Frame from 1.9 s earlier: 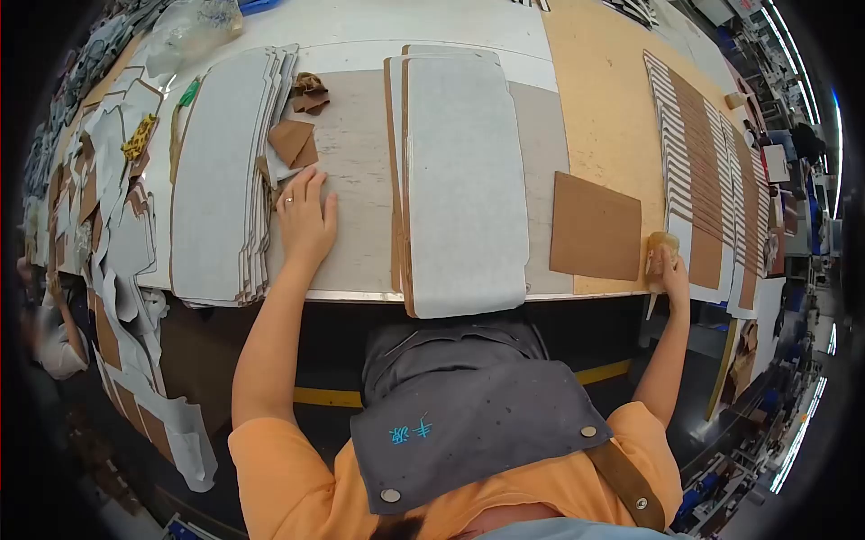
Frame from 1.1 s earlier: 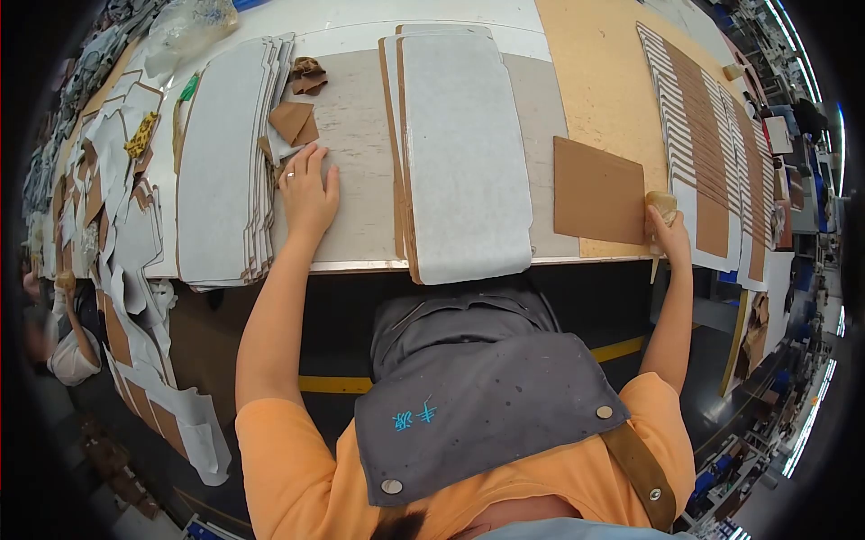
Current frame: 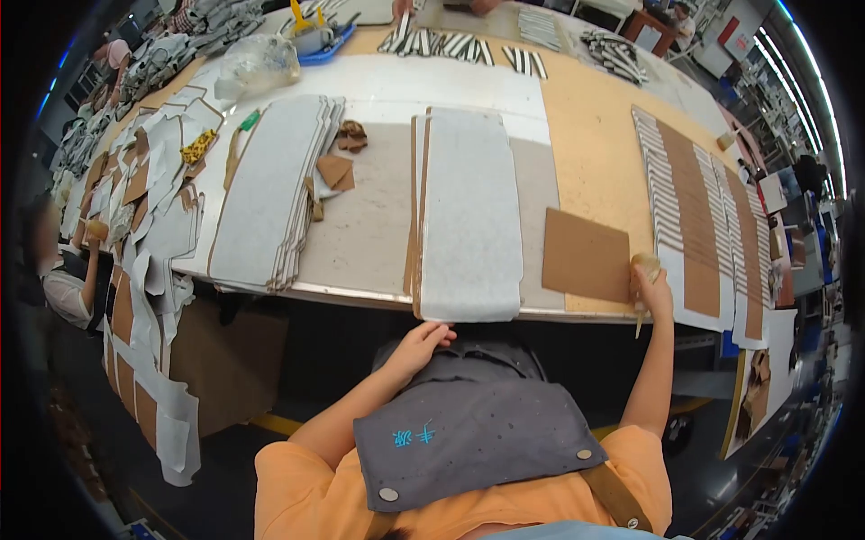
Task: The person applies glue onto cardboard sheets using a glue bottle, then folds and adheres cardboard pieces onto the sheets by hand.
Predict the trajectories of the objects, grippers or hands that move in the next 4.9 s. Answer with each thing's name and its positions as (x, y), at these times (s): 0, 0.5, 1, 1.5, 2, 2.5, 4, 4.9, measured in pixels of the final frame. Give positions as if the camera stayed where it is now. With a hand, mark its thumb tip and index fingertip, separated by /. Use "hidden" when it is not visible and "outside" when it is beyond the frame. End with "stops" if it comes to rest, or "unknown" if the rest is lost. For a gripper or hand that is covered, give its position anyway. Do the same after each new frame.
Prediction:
white sheet with brown edge: (472, 209) (470, 208) (474, 205) (481, 207) (472, 260) (476, 199) (496, 210) (496, 210)
left hand: (445, 328)/(454, 326) (458, 304)/(476, 321) (462, 285)/(470, 286) (461, 271)/(467, 273) (461, 343)/(465, 334) (409, 261)/(414, 274) (352, 536)/outside (382, 166)/(376, 147)
right hand: (637, 267)/(655, 271) (636, 268)/(654, 272) (644, 267)/(669, 259) (611, 264)/(607, 266) (519, 182)/(503, 190) (555, 171)/(557, 165) (590, 196)/(592, 188) (637, 257)/(659, 260)

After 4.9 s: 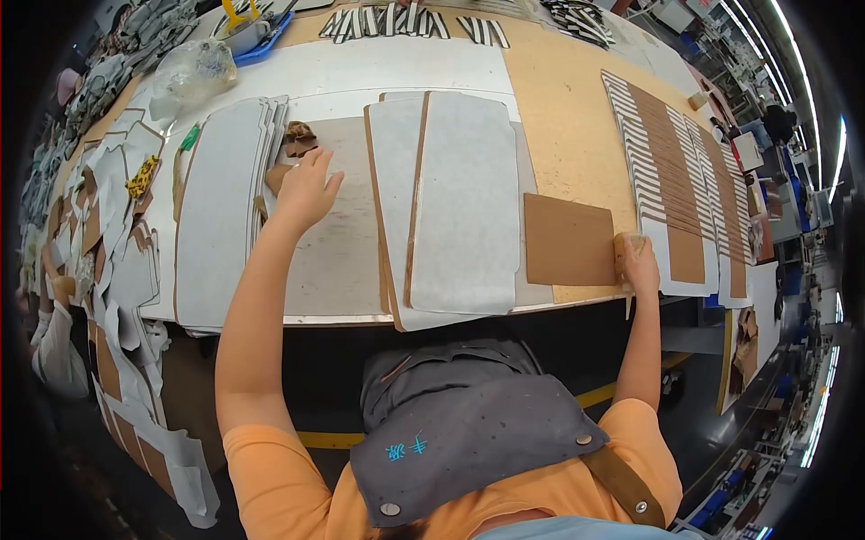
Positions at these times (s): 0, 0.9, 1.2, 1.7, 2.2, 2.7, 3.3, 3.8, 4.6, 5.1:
amber glue squeeze bottle: (626, 255) (540, 102) (487, 65) (470, 53) (464, 53) (467, 85) (577, 98) (626, 258) stops
right hand: (624, 238)/(645, 237) (563, 95)/(541, 102) (489, 58)/(490, 68) (463, 51)/(486, 54) (453, 54)/(477, 54) (461, 81)/(475, 89) (613, 85)/(583, 94) (619, 248)/(644, 229) (545, 265)/(544, 261) (513, 279)/(508, 272)

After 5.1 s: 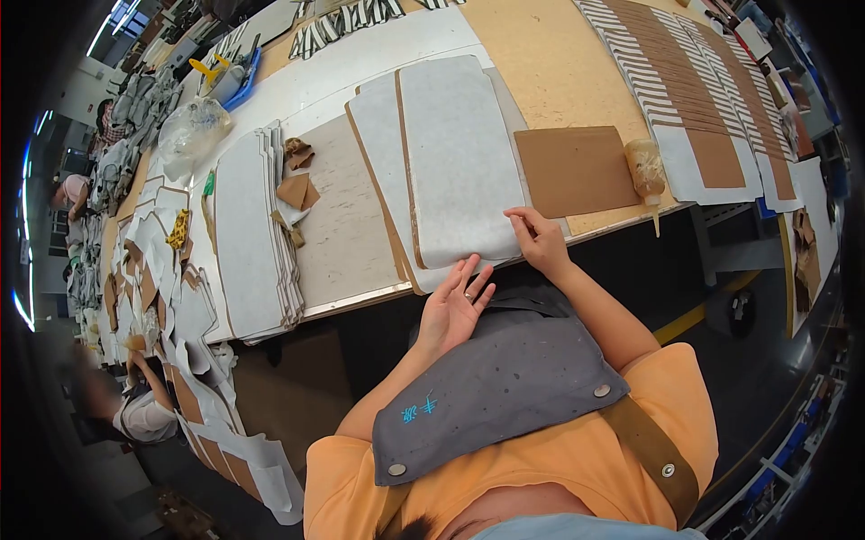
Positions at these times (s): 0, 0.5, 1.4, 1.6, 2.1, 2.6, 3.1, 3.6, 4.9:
white sheet with brown edge: (462, 157) (460, 152) (444, 201) (429, 225) (510, 151) (559, 178) (630, 191) (498, 113) (464, 153)
left hand: (458, 273)/(466, 258) (465, 251)/(470, 259) (405, 281)/(418, 251) (371, 322)/(370, 278) (356, 252)/(365, 230) (445, 224)/(433, 190) (566, 179)/(562, 160) (453, 209)/(455, 204) (471, 250)/(478, 250)
right hand: (515, 219)/(510, 214) (526, 212)/(519, 211) (528, 149)/(499, 168) (493, 140)/(485, 144) (650, 112)/(666, 96) (680, 168)/(693, 152) (737, 212)/(743, 204) (607, 37)/(595, 31) (560, 169)/(559, 154)

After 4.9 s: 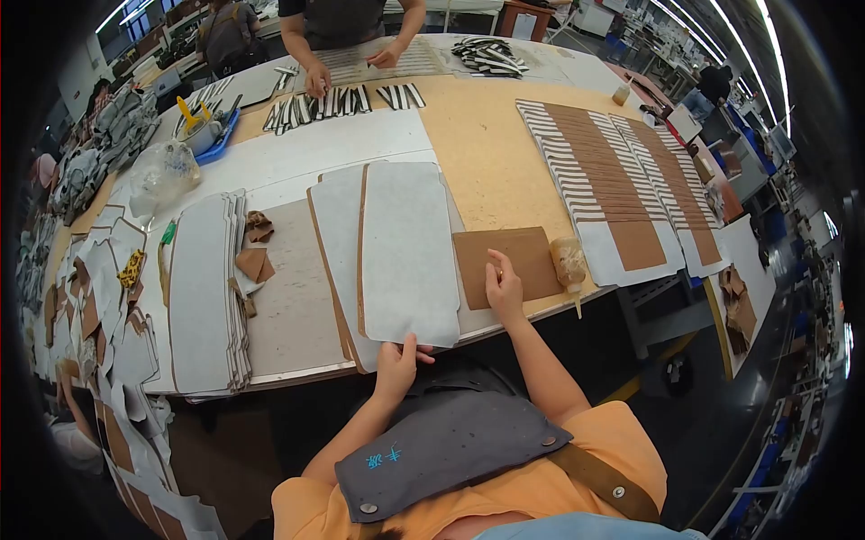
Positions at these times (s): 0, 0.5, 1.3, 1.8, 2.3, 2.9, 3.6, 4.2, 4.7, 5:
left hand: (413, 334)/(418, 335) (356, 347)/(367, 341) (307, 340)/(300, 326) (308, 340)/(298, 326) (308, 341)/(295, 327) stops
right hand: (492, 266)/(491, 253) (523, 240)/(531, 225) (499, 251)/(518, 232) (498, 254)/(509, 227) (494, 255)/(503, 233) (475, 284)/(486, 255) (478, 285)/(488, 259) (476, 284)/(492, 257) (481, 281)/(495, 257) (503, 279)/(516, 259)

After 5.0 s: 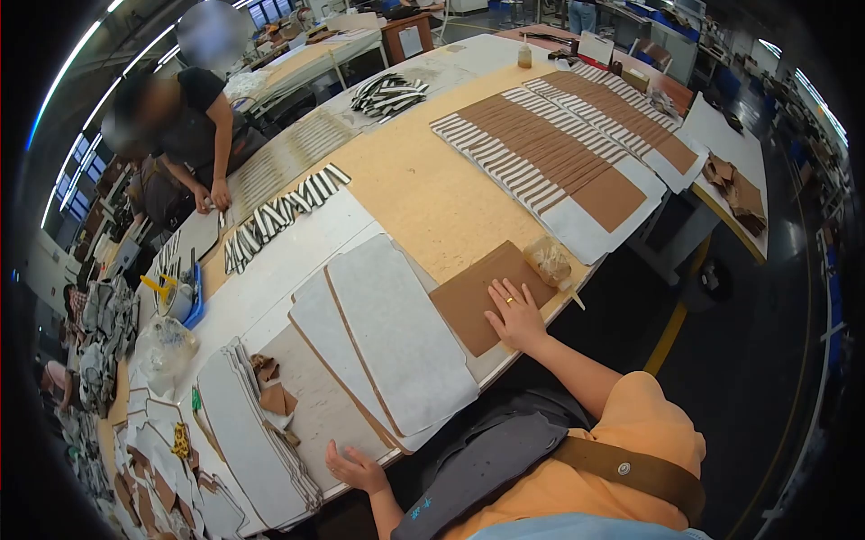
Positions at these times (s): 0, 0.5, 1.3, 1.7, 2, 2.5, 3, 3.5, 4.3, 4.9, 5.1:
left hand: (348, 449)/(332, 443) (347, 449)/(331, 443) (347, 449)/(332, 444) (345, 450)/(331, 444) (326, 470)/(318, 462) (422, 519)/(422, 519) (415, 504)/(413, 504) (425, 491)/(422, 492) (430, 487)/(426, 490) (430, 493)/(426, 497) (430, 495)/(426, 499)
right hand: (491, 314)/(495, 288) (490, 312)/(495, 286) (491, 314)/(494, 292) (491, 315)/(493, 292) (493, 313)/(495, 290) (491, 314)/(492, 292) (490, 313)/(493, 291) (488, 314)/(492, 289) (473, 330)/(470, 301) stops

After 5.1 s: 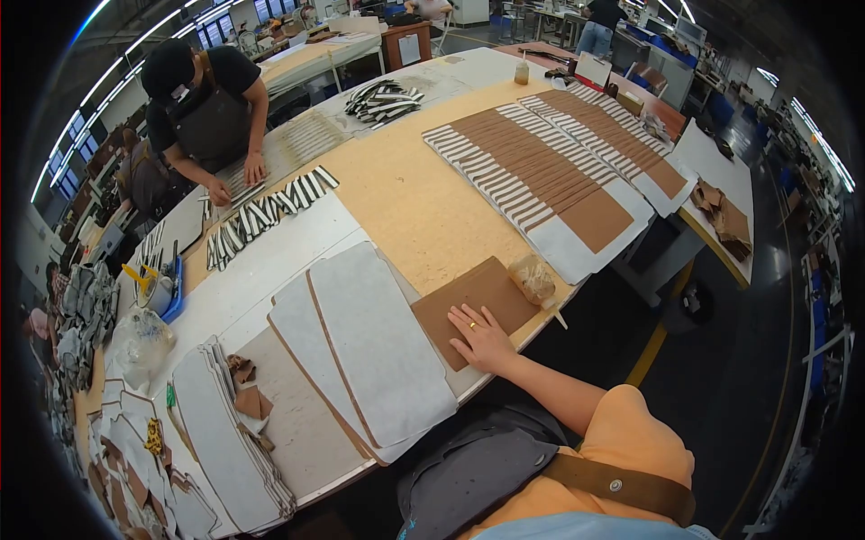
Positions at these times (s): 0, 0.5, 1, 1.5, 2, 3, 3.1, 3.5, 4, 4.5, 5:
amber glue squeeze bottle: (532, 281) (532, 281) (532, 281) (532, 281) (532, 281) (528, 274) (528, 273) (518, 248) (385, 232) (359, 251) (457, 255)
left hand: (406, 507)/(402, 510) (407, 513)/(403, 517) (406, 524)/(403, 530) (356, 519)/(345, 511) (238, 453)/(223, 450) (254, 444)/(242, 434) (262, 437)/(249, 426) (285, 405)/(277, 390) (288, 391)/(277, 377) stops
right hand: (454, 343)/(453, 315) (454, 342)/(454, 315) (454, 342)/(454, 315) (456, 340)/(456, 314) (452, 340)/(448, 316) (510, 283)/(533, 260) (513, 285)/(532, 265) (519, 233)/(505, 248) (384, 220)/(381, 230) (355, 241)/(357, 256) (461, 237)/(452, 249)

